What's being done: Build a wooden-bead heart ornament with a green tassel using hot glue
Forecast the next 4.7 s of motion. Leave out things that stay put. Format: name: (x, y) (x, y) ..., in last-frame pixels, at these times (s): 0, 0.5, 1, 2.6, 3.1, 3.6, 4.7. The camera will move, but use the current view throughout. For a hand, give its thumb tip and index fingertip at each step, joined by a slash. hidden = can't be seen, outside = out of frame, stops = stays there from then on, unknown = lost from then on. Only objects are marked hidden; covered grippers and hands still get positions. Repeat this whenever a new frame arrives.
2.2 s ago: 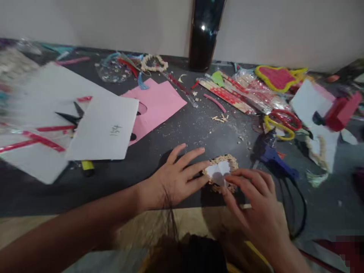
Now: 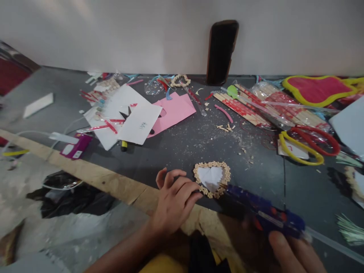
blue hot glue gun: hidden (252, 209) (242, 204) (243, 202) (292, 185) (273, 185) (269, 180)

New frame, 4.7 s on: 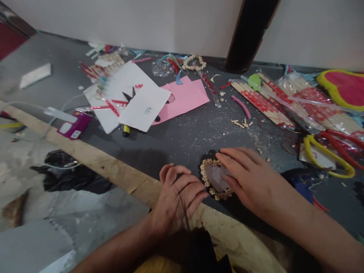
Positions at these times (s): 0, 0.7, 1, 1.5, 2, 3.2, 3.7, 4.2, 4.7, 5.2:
blue hot glue gun: (303, 190) (303, 190) (303, 190) (303, 190) (303, 190) (303, 190) (311, 204) (293, 223) (269, 246) (264, 247)
left hand: (201, 187)/(205, 187) (203, 176)/(206, 179) (205, 176)/(207, 177) (206, 174)/(206, 178) (206, 176)/(207, 179) (204, 179)/(206, 179) (206, 191)/(210, 188) (213, 191)/(213, 191) (197, 194)/(200, 194) (197, 190)/(206, 187)
right hand: (228, 173)/(216, 157) (209, 185)/(214, 183) (209, 184)/(213, 183) (210, 182)/(212, 180) (210, 182)/(211, 179) (292, 216)/(325, 207) (305, 209)/(327, 201) unknown

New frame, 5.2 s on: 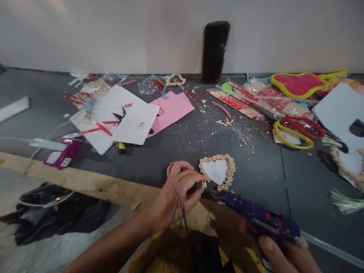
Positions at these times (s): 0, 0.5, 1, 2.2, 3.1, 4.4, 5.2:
blue hot glue gun: (263, 215) (258, 212) (258, 213) (261, 213) (276, 174) stops
left hand: (199, 185)/(206, 181) (201, 186)/(207, 180) (198, 185)/(203, 183) (201, 187)/(203, 184) (200, 191)/(204, 191) (188, 178)/(197, 161) (201, 171)/(208, 157)
right hand: (256, 239)/(246, 222) (252, 232)/(242, 223) (249, 232)/(241, 226) (252, 232)/(246, 231) (255, 198)/(257, 179) (215, 187)/(217, 183) (215, 184)/(215, 180)

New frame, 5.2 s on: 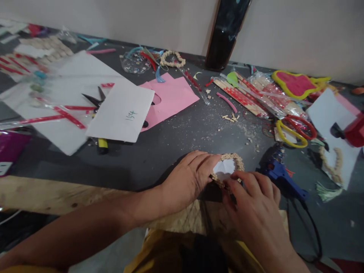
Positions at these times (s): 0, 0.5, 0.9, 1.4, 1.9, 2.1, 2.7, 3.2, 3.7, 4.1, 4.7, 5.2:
left hand: (212, 174)/(220, 158) (212, 173)/(219, 157) (210, 172)/(217, 155) (211, 176)/(220, 158) (221, 185)/(225, 183) (220, 187)/(224, 183) (217, 187)/(222, 180) (209, 181)/(210, 163) (210, 180)/(210, 159) (212, 182)/(211, 160) (199, 174)/(203, 158) (174, 175)/(172, 177)
right hand: (228, 188)/(225, 182) (226, 188)/(226, 180) (227, 185)/(225, 182) (240, 193)/(242, 182) (240, 200)/(235, 199) (237, 201)/(235, 198) (288, 199)/(284, 191) (229, 191)/(230, 181) (226, 186)/(225, 181) (226, 186)/(224, 182) (257, 193)/(254, 182) (282, 198)/(291, 185)

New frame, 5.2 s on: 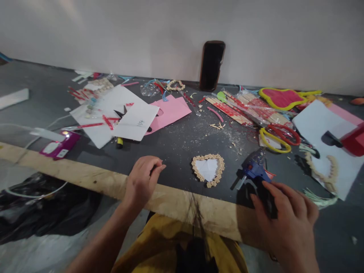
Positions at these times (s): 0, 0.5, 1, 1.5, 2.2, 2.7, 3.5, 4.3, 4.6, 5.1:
left hand: (161, 164)/(161, 167) (148, 177)/(152, 179) (193, 187)/(193, 176) (201, 178)/(205, 179) (202, 177)/(205, 179) (202, 179)/(208, 179) (205, 192)/(194, 157) (197, 179)/(203, 169) (196, 177)/(202, 174) (198, 179)/(202, 175)
right hand: (256, 194)/(263, 181) (237, 198)/(239, 188) (222, 198)/(220, 189) (213, 188)/(210, 182) (213, 188)/(208, 185) (243, 206)/(239, 195) (269, 188)/(267, 173) (213, 189)/(208, 181) (211, 187)/(207, 181) (209, 186)/(209, 177)

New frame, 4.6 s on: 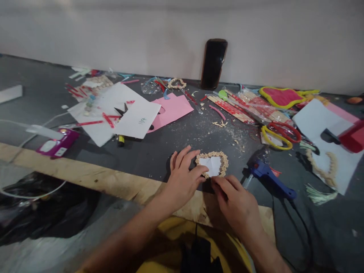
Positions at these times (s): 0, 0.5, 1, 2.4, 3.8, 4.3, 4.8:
curved half-heart of wooden beads: (327, 175) (327, 175) (327, 175) (327, 175) (329, 178) (335, 185) (346, 188)
left hand: (201, 174)/(206, 171) (202, 176)/(206, 172) (201, 175)/(207, 173) (199, 179)/(193, 155) (171, 170)/(171, 172) unknown
right hand: (217, 183)/(212, 178) (214, 183)/(213, 175) (216, 181)/(212, 178) (275, 194)/(278, 183) (335, 187)/(335, 192) (354, 195)/(348, 195) (356, 198)/(359, 195)

